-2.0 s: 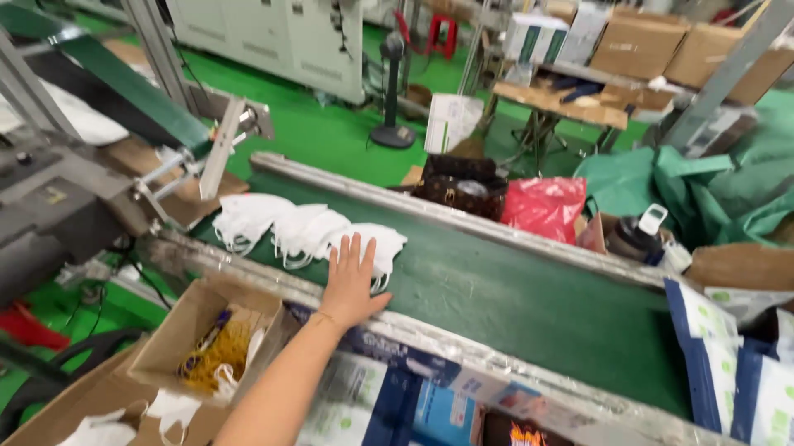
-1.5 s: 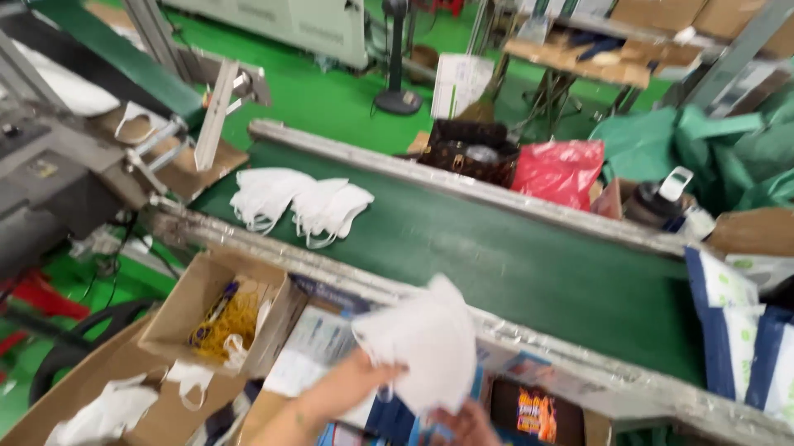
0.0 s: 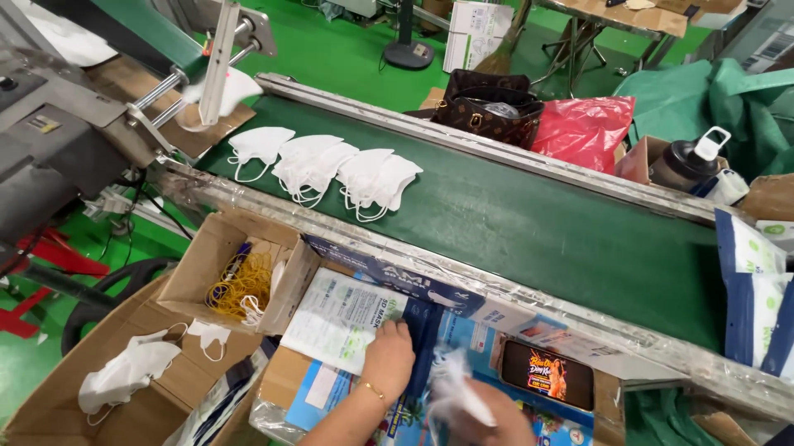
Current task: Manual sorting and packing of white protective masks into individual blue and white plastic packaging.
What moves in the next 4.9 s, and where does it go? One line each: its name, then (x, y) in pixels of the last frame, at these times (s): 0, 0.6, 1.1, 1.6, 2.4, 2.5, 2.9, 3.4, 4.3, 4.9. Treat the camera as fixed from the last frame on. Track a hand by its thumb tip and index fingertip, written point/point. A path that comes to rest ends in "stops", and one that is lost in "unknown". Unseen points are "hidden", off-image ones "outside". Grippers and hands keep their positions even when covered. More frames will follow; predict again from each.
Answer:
stack of white masks: (376, 178) (376, 178) (376, 178) (376, 178) (376, 178) (376, 178) (444, 222) (454, 379) (457, 383) (505, 382)
blue and white plastic pouch: (354, 325) (414, 330) (452, 401) (473, 398) (563, 328) (592, 326) outside stops
left hand: (404, 344)/(400, 323) (431, 373)/(424, 370) (455, 379)/(449, 342) (447, 400)/(437, 383) (429, 290)/(424, 268) (414, 242)/(403, 196) (423, 245)/(422, 240) (443, 405)/(454, 333) (441, 404)/(458, 347) (412, 354)/(411, 337)
right hand: (465, 411)/(465, 381) (454, 386)/(460, 370) (455, 405)/(456, 383) (451, 422)/(448, 402) (517, 411)/(516, 404) unknown

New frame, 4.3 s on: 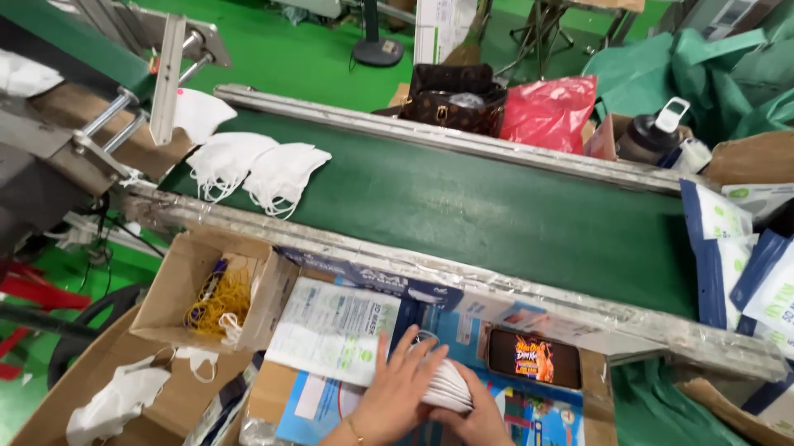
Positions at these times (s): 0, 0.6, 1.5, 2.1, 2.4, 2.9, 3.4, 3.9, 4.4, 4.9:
stack of white masks: (444, 384) (494, 377) (456, 385) (450, 379) hidden hidden hidden hidden hidden hidden
stack of white masks: (285, 173) (285, 173) (285, 173) (285, 173) (285, 173) (285, 173) (285, 173) (404, 204) (448, 379) (462, 390)
blue and white plastic pouch: (341, 330) (340, 329) (410, 348) (423, 415) (423, 428) (431, 415) (626, 295) (770, 286) stops
left hand: (431, 408)/(441, 348) (401, 359)/(398, 341) (425, 401)/(418, 399) (426, 385)/(416, 368) (442, 417)/(430, 399) (434, 408)/(425, 400) (414, 269)/(414, 242) (389, 219)/(389, 204) (430, 413)/(434, 338) (446, 411)/(465, 363)
right hand: (431, 412)/(448, 362) (517, 392)/(511, 381) (452, 378)/(458, 367) (457, 420)/(447, 390) (448, 431)/(437, 420) (453, 405)/(447, 394) (640, 369)/(627, 347) (532, 378)/(526, 364) (452, 402)/(469, 351) (443, 411)/(447, 381)

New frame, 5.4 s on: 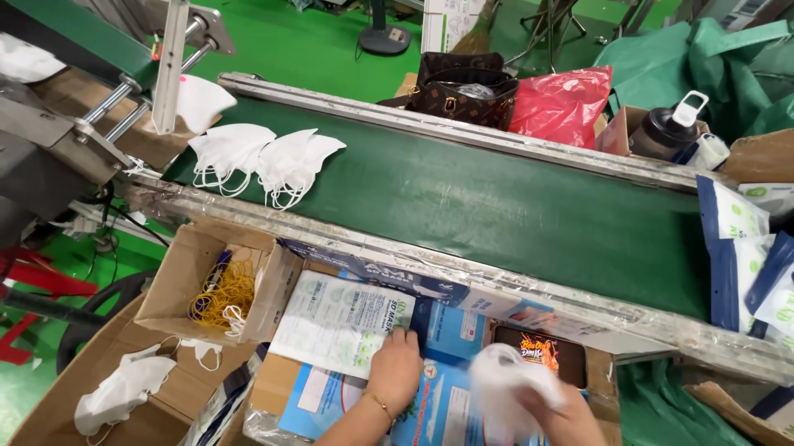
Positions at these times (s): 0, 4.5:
right hand: (519, 396)/(515, 380) outside

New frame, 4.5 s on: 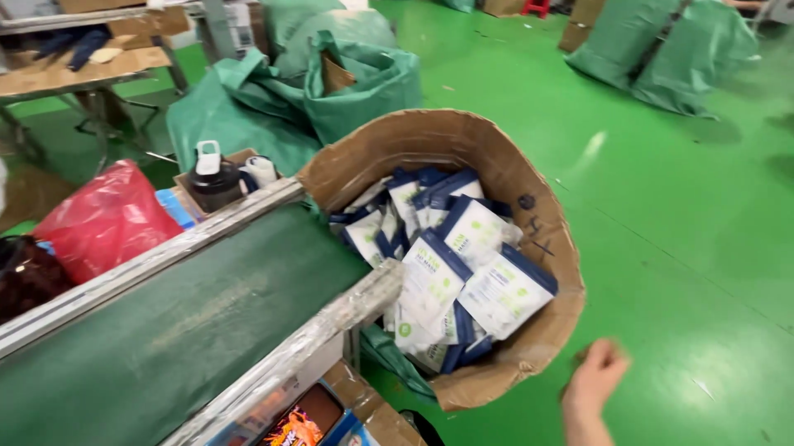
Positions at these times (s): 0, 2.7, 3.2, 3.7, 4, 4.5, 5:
right hand: (586, 340)/(589, 342) (418, 336)/(407, 324) unknown

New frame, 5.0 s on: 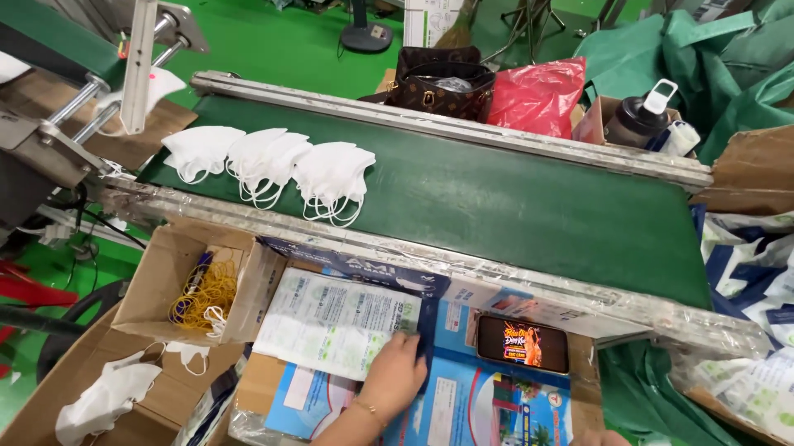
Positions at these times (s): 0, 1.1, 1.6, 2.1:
blue and white plastic pouch: (345, 325) (388, 362) (418, 407) (446, 419)
left hand: (421, 359)/(418, 337) (426, 376)/(425, 371) (446, 379)/(441, 372) (443, 391)/(436, 384)
right hand: (515, 427)/(504, 406) (443, 399)/(438, 378) (444, 415)/(437, 401) (459, 397)/(456, 390)

